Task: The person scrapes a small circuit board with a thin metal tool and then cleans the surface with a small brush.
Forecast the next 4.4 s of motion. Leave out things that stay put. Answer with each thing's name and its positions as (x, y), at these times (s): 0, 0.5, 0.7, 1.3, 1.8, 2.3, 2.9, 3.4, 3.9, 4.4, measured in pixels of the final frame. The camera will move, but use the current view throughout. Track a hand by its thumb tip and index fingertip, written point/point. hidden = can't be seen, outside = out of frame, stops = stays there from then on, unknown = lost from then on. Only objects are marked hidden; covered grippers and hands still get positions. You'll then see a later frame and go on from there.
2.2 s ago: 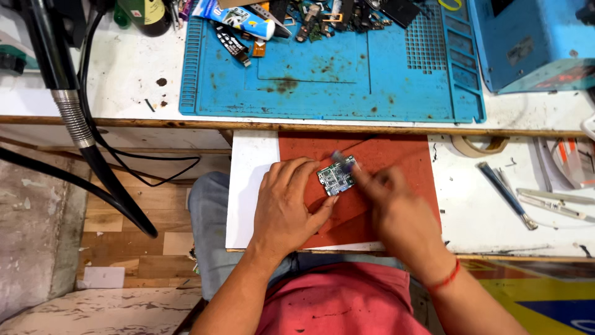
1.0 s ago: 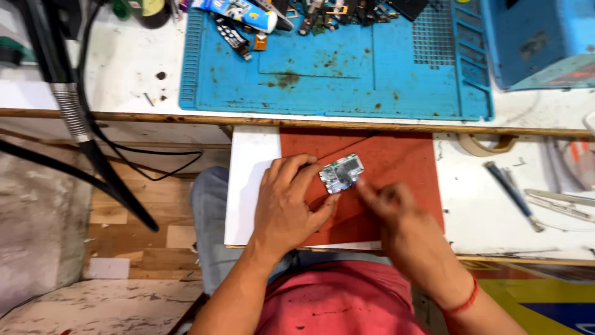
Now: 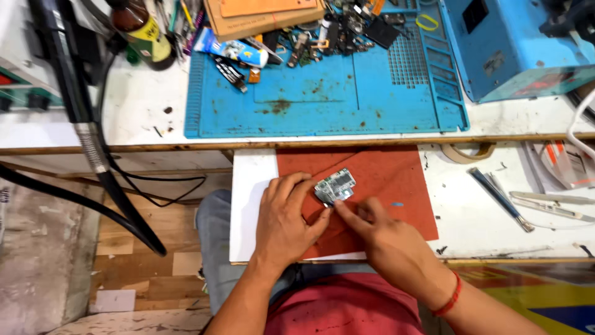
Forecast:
small purple-handled brush: (331, 198) (337, 197) (337, 196) (339, 181) (339, 196) (325, 185) (332, 194) (333, 196) (336, 201) (341, 195)
left hand: (327, 211)/(315, 181) (328, 212)/(314, 184) (328, 211)/(315, 184) (328, 213)/(315, 182) (327, 215)/(312, 185) (323, 214)/(308, 178) (326, 212)/(312, 185) (327, 212)/(312, 186) (328, 212)/(313, 185) (349, 228)/(331, 231)
right hand: (373, 233)/(339, 201) (373, 230)/(342, 200) (376, 229)/(347, 199) (375, 216)/(350, 184) (381, 234)/(350, 199) (366, 220)/(338, 191) (365, 225)/(339, 197) (374, 230)/(344, 200) (373, 233)/(345, 205) (372, 220)/(349, 194)

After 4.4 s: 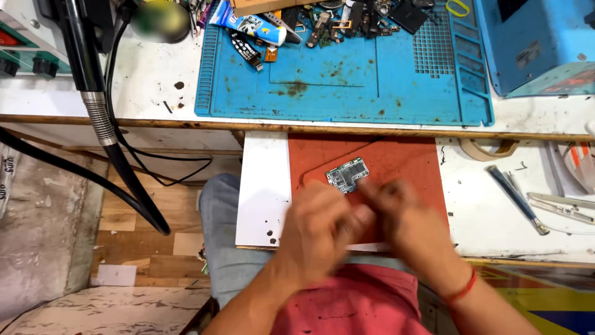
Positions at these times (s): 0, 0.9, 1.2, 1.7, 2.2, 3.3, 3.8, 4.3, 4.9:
small purple-handled brush: (354, 181) (360, 177) (353, 179) (346, 186) (360, 186) (365, 164) (366, 156) (365, 163) (348, 182)
left hand: (364, 216)/(345, 217) (360, 216)/(349, 182) (346, 195)/(333, 165) (341, 196)/(329, 166) (341, 196)/(325, 168) stops
right hand: (385, 209)/(363, 180) (389, 210)/(365, 179) (387, 218)/(360, 184) (383, 219)/(355, 191) (401, 226)/(368, 186) (394, 194)/(374, 166) (397, 187)/(377, 156) (395, 198)/(372, 162) (387, 214)/(359, 182)

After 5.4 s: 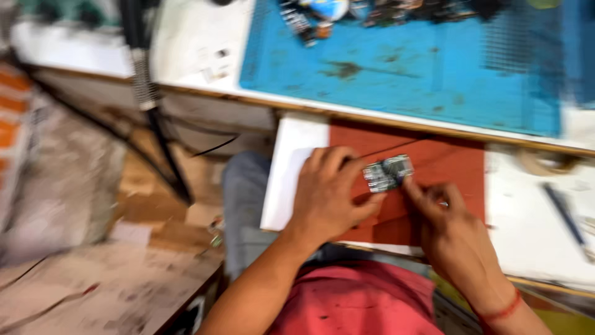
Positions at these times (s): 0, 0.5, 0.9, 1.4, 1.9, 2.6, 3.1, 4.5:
small purple-handled brush: (398, 178) (399, 169) (387, 185) (377, 184) (381, 185) (394, 170) (393, 187) (404, 176)
right hand: (429, 217)/(408, 181) (430, 210)/(409, 173) (427, 224)/(398, 191) (417, 224)/(385, 187) (421, 227)/(389, 190) (425, 209)/(403, 174) (434, 235)/(402, 188) (434, 210)/(411, 174)

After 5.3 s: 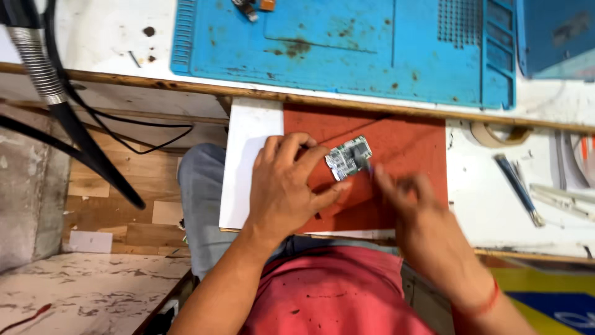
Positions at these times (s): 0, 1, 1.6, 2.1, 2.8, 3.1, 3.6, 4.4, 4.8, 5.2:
small green circuit board: (349, 158) (345, 155) (345, 155) (344, 159) (341, 158) (347, 155) (342, 157) (341, 171) (330, 168) (331, 166)
small purple-handled brush: (368, 165) (368, 142) (356, 167) (364, 163) (358, 147) (346, 167) (352, 164) (355, 172) (336, 154) (330, 149)
left hand: (346, 185)/(329, 150) (339, 184)/(325, 151) (336, 184)/(322, 150) (336, 183)/(321, 152) (335, 184)/(320, 148) (339, 182)/(323, 143) (335, 185)/(321, 148) (352, 196)/(327, 151) (345, 192)/(321, 145) (343, 189)/(321, 141)
right hand: (408, 212)/(377, 169) (397, 183)/(375, 146) (395, 204)/(366, 166) (398, 204)/(374, 169) (389, 190)/(359, 156) (380, 206)/(354, 170) (388, 198)/(358, 167) (390, 196)/(361, 172) (374, 183)/(350, 157) (370, 177)/(345, 154)

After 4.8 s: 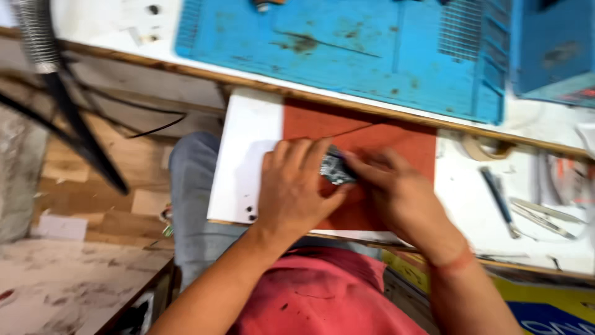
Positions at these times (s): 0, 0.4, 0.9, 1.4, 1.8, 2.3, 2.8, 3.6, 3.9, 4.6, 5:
small purple-handled brush: (339, 154) (333, 148) (359, 163) (365, 164) (344, 177) (341, 173) (355, 158) (348, 164) (361, 154) (360, 162) (343, 174)
left hand: (347, 192)/(327, 143) (345, 189)/(327, 139) (325, 187)/(334, 147) (332, 188)/(334, 146) (340, 193)/(321, 158) (336, 192)/(318, 155) (335, 193)/(318, 159) (327, 186)/(315, 154) stops
right hand: (375, 185)/(354, 158) (371, 179)/(347, 154) (387, 190)/(368, 162) (396, 204)/(376, 169) (380, 214)/(353, 180) (381, 213)/(349, 177) (388, 193)/(364, 158) (378, 200)/(355, 163) (393, 191)/(369, 155) (391, 200)/(371, 167) (380, 210)/(352, 177)

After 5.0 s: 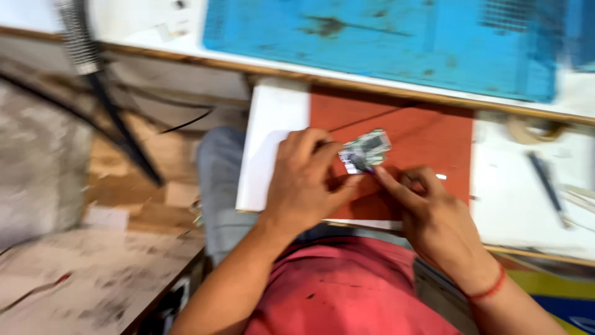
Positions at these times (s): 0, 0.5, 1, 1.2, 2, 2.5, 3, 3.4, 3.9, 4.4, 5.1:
small purple-handled brush: (369, 167) (376, 166) (373, 155) (388, 143) (363, 166) (358, 151) (385, 154) (367, 158) (371, 165) (382, 141) (368, 154)
left hand: (356, 181)/(341, 148) (356, 179)/(341, 145) (356, 179)/(345, 147) (355, 182)/(343, 148) (353, 179)/(340, 146) (354, 181)/(341, 147) (350, 181)/(339, 146) (351, 180)/(341, 143) (357, 180)/(347, 144) (353, 174)/(353, 132) (357, 172)/(348, 135)
right hand: (408, 205)/(379, 170) (413, 214)/(386, 171) (408, 195)/(382, 160) (418, 181)/(398, 145) (400, 206)/(369, 170) (402, 192)/(373, 158) (416, 182)/(394, 149) (411, 180)/(376, 157) (409, 191)/(381, 165) (428, 154)/(386, 134) (413, 186)/(376, 152)

